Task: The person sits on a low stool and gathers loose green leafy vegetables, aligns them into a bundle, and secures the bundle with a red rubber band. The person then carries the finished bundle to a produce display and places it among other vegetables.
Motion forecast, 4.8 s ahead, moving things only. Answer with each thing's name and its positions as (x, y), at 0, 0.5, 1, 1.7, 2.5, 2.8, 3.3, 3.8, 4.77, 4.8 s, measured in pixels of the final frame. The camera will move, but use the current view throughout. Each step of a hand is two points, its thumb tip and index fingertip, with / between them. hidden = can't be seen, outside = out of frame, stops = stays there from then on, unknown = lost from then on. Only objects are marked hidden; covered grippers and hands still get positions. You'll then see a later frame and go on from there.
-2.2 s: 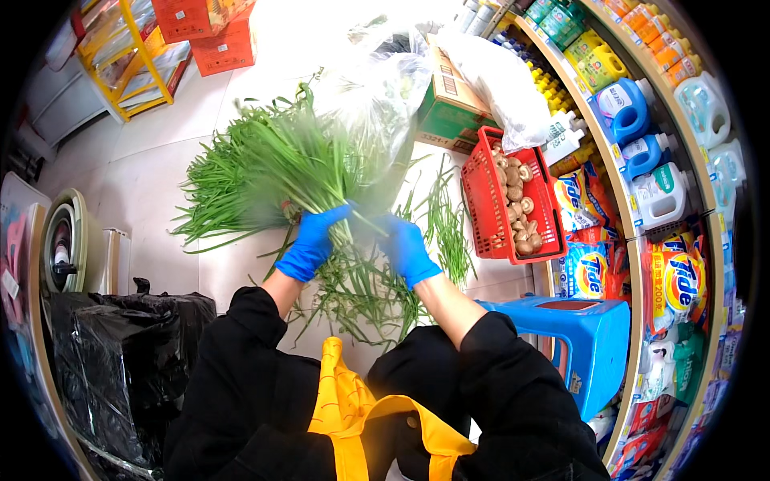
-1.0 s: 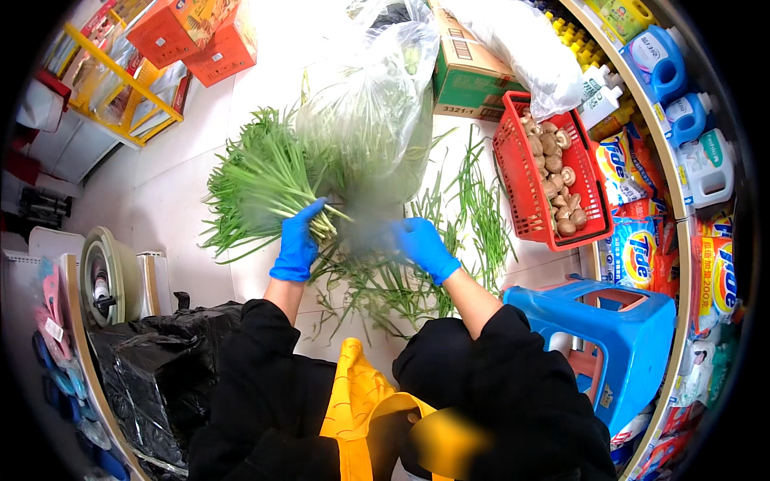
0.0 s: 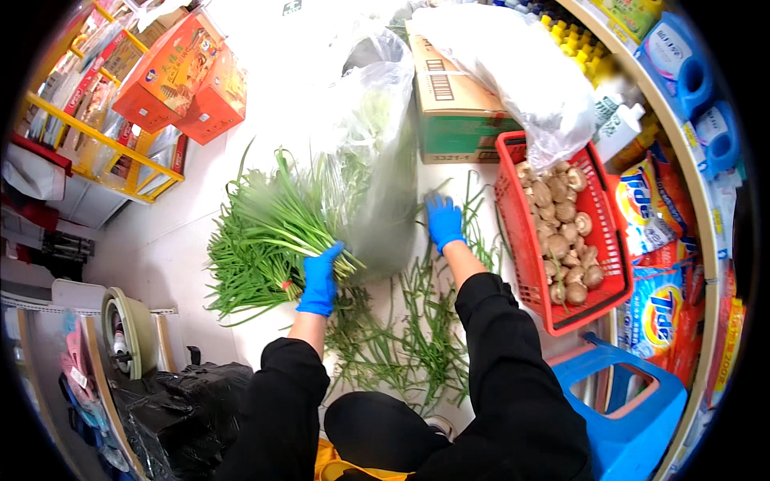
bunch of green chives: (295, 222) (292, 226) (297, 232) (242, 295) (239, 297) (240, 298) (244, 294) (244, 300) (261, 294) (261, 291)
loose chive leaves: (463, 259) (463, 259) (463, 259) (463, 259) (457, 310) (445, 311) (442, 309) (432, 312) (391, 353) (391, 353)
left hand: (341, 243)/(336, 241) (336, 243)/(334, 243) (341, 259)/(342, 256) (268, 307)/(276, 301) (251, 316)/(256, 315) (255, 317)/(260, 316) (263, 314)/(268, 312) (268, 318)/(273, 316) (288, 324)/(292, 318) (286, 322)/(290, 317)
right hand: (433, 214)/(428, 196) (436, 249)/(438, 250) (432, 275)/(423, 275) (290, 313)/(293, 294) (487, 330)/(480, 331) (470, 324)/(467, 329) (464, 335)/(455, 325) (451, 325)/(444, 315) (377, 346)/(373, 351) (382, 342)/(377, 348)

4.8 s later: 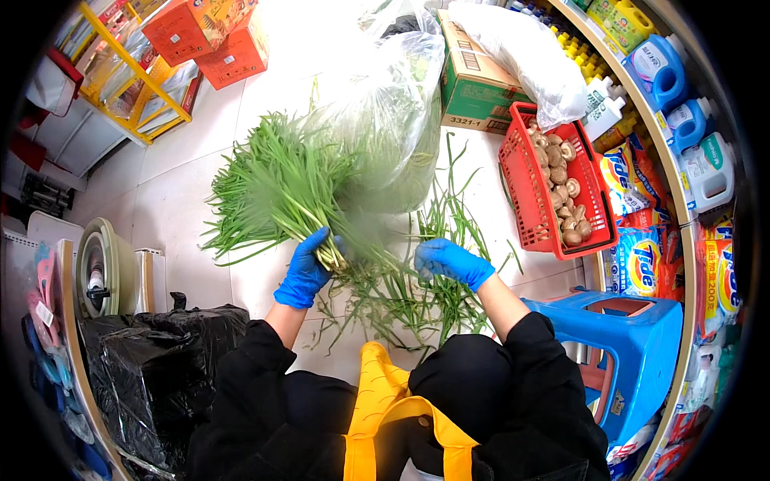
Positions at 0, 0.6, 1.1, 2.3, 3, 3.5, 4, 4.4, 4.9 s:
bunch of green chives: (301, 196) (291, 203) (298, 203) (269, 202) (309, 202) (313, 199) (297, 217) (306, 235) (307, 236)
small handful of chives: (387, 244) (383, 236) (371, 237) (393, 192) (442, 192) (435, 180) (340, 211) (347, 223) (342, 230)
left hand: (323, 230)/(326, 227) (327, 228)/(330, 228) (331, 224)/(337, 227) (296, 225)/(305, 215) (341, 242)/(341, 235) (349, 245)/(347, 231) (357, 268)/(361, 253) (350, 283)/(358, 271) (352, 282)/(359, 266)
right hand: (422, 254)/(413, 263) (415, 232)/(408, 236) (380, 264)/(371, 252) (413, 240)/(397, 228) (452, 222)/(438, 206) (440, 225)/(422, 210) (361, 251)/(354, 244) (361, 267)/(359, 257) (358, 274)/(354, 266)

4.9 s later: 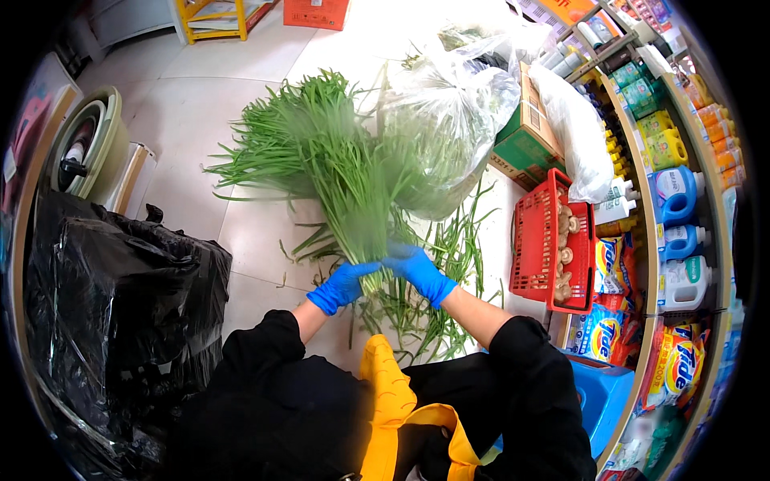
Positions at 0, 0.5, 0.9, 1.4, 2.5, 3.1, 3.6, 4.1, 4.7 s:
bunch of green chives: (346, 202) (349, 201) (351, 204) (354, 207) (377, 218) (309, 175) (339, 160) (339, 162) (423, 164)
loose chive leaves: (455, 262) (455, 262) (455, 262) (455, 262) (455, 262) (455, 262) (474, 274) (483, 268) (504, 250)
left hand: (377, 265)/(385, 253) (372, 265)/(382, 248) (376, 264)/(384, 254) (377, 266)/(387, 261) (378, 284)/(391, 278) (323, 223)/(327, 224) (345, 191)/(345, 194) (348, 201)/(345, 203) (450, 234)/(451, 225)
right hand: (386, 260)/(380, 251) (417, 249)/(405, 240) (383, 266)/(381, 260) (374, 250)/(369, 251) (372, 223)/(361, 224) (436, 250)/(437, 228) (470, 287)/(474, 283) (442, 270)/(441, 269) (479, 251)/(477, 247)

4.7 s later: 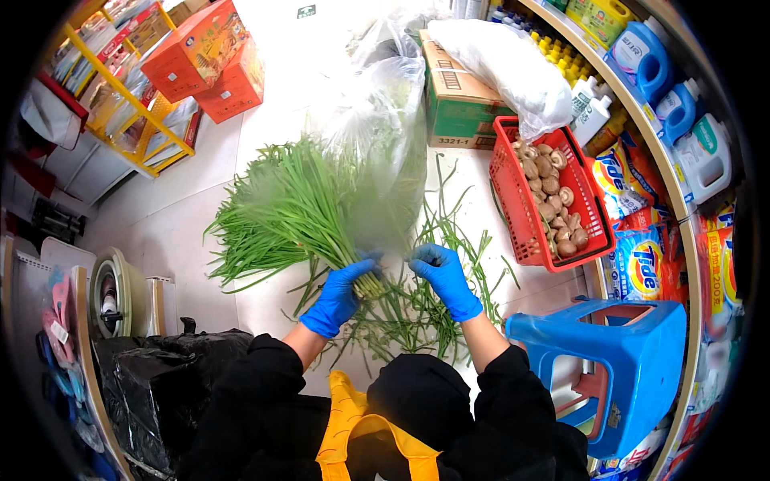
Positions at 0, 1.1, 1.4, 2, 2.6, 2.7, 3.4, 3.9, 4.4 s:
bunch of green chives: (315, 216) (266, 229) (273, 230) (268, 233) (264, 235) (266, 231) (294, 229) (304, 224) (283, 219)
loose chive leaves: (443, 247) (443, 247) (458, 285) (463, 280) (454, 279) (458, 278) (446, 267) (443, 260) (443, 260)
left hand: (369, 262)/(375, 251) (294, 244)/(295, 236) (293, 245)/(296, 239) (289, 245)/(290, 240) (283, 248)/(286, 243) (287, 247)/(288, 242) (333, 259)/(339, 255) (349, 259)/(352, 247) (330, 248)/(335, 239)
right hand: (413, 262)/(411, 257) (498, 279)/(500, 279) (481, 298)/(484, 297) (494, 296)/(502, 291) (449, 299)/(450, 288) (476, 282)/(479, 278) (468, 265)/(465, 264) (376, 266)/(371, 272) (388, 278)/(384, 287)

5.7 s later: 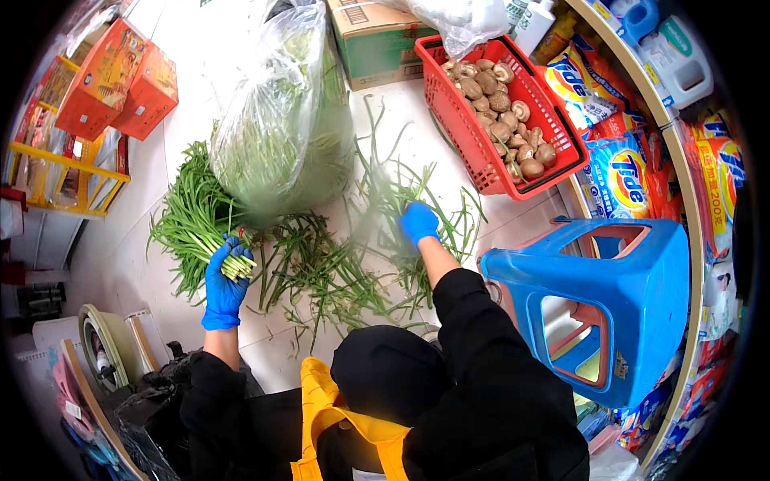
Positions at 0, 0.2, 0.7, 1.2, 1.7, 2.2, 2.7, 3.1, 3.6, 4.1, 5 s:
bunch of green chives: (199, 234) (195, 239) (205, 233) (238, 192) (212, 206) (206, 202) (209, 199) (226, 189) (241, 179) (247, 173) (225, 196)
loose chive leaves: (415, 216) (406, 216) (409, 214) (396, 238) stops
left hand: (227, 248)/(227, 235) (222, 251)/(222, 239) (238, 246)/(238, 227) (279, 213)/(285, 201) (252, 212)/(256, 202) (245, 209)/(250, 203) (249, 208)/(255, 199) (272, 213)/(275, 207) (285, 215)/(286, 215) (287, 215)/(289, 213) (262, 215)/(267, 213)
right hand: (398, 215)/(408, 216) (409, 211)/(411, 208) (412, 214)/(406, 213) (347, 240)/(339, 239) (314, 227)/(314, 192) (347, 198)/(340, 197) (311, 228)/(304, 224) (313, 215)/(312, 226) (342, 192)/(336, 200) (318, 217)/(314, 216) (334, 206)/(336, 211)

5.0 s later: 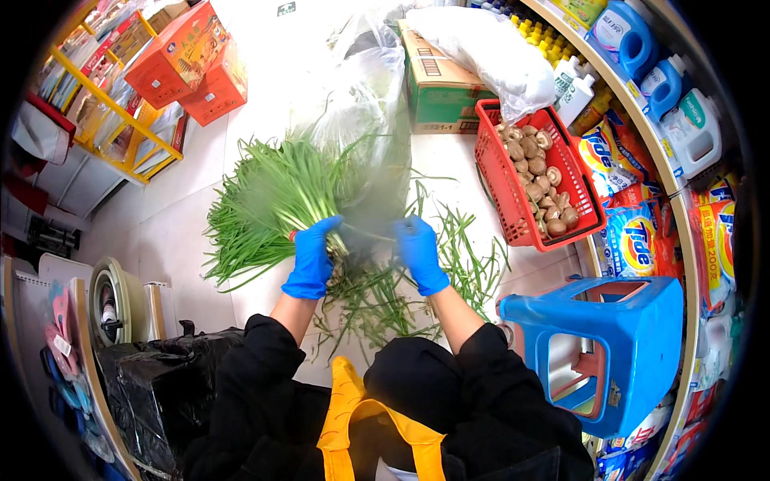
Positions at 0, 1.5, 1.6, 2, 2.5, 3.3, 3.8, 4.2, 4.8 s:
bunch of green chives: (303, 192) (320, 186) (286, 187) (254, 213) (254, 212) (256, 213) (255, 211) (231, 219) (195, 227)
loose chive leaves: (460, 253) (460, 253) (460, 253) (453, 273) (477, 228) (437, 248) (451, 244) (450, 244) (430, 240)
pile of chive trimmings: (367, 298) (367, 298) (367, 298) (367, 298) (367, 298) (367, 298) (367, 298) (367, 298) (325, 280)
left hand: (332, 218)/(336, 217) (341, 229)/(347, 222) (318, 223)/(322, 212) (263, 219)/(268, 214) (259, 220)/(266, 217) (262, 222)/(267, 218) (258, 222)/(264, 218) (234, 222)/(242, 220) (205, 228)/(209, 231)
right hand: (396, 226)/(396, 230) (371, 247)/(375, 258) (408, 244)/(407, 251) (446, 314)/(454, 300) (488, 232)/(486, 224) (419, 312)/(412, 299) (484, 259)/(491, 250) (410, 279)/(411, 260) (359, 281)/(349, 270)

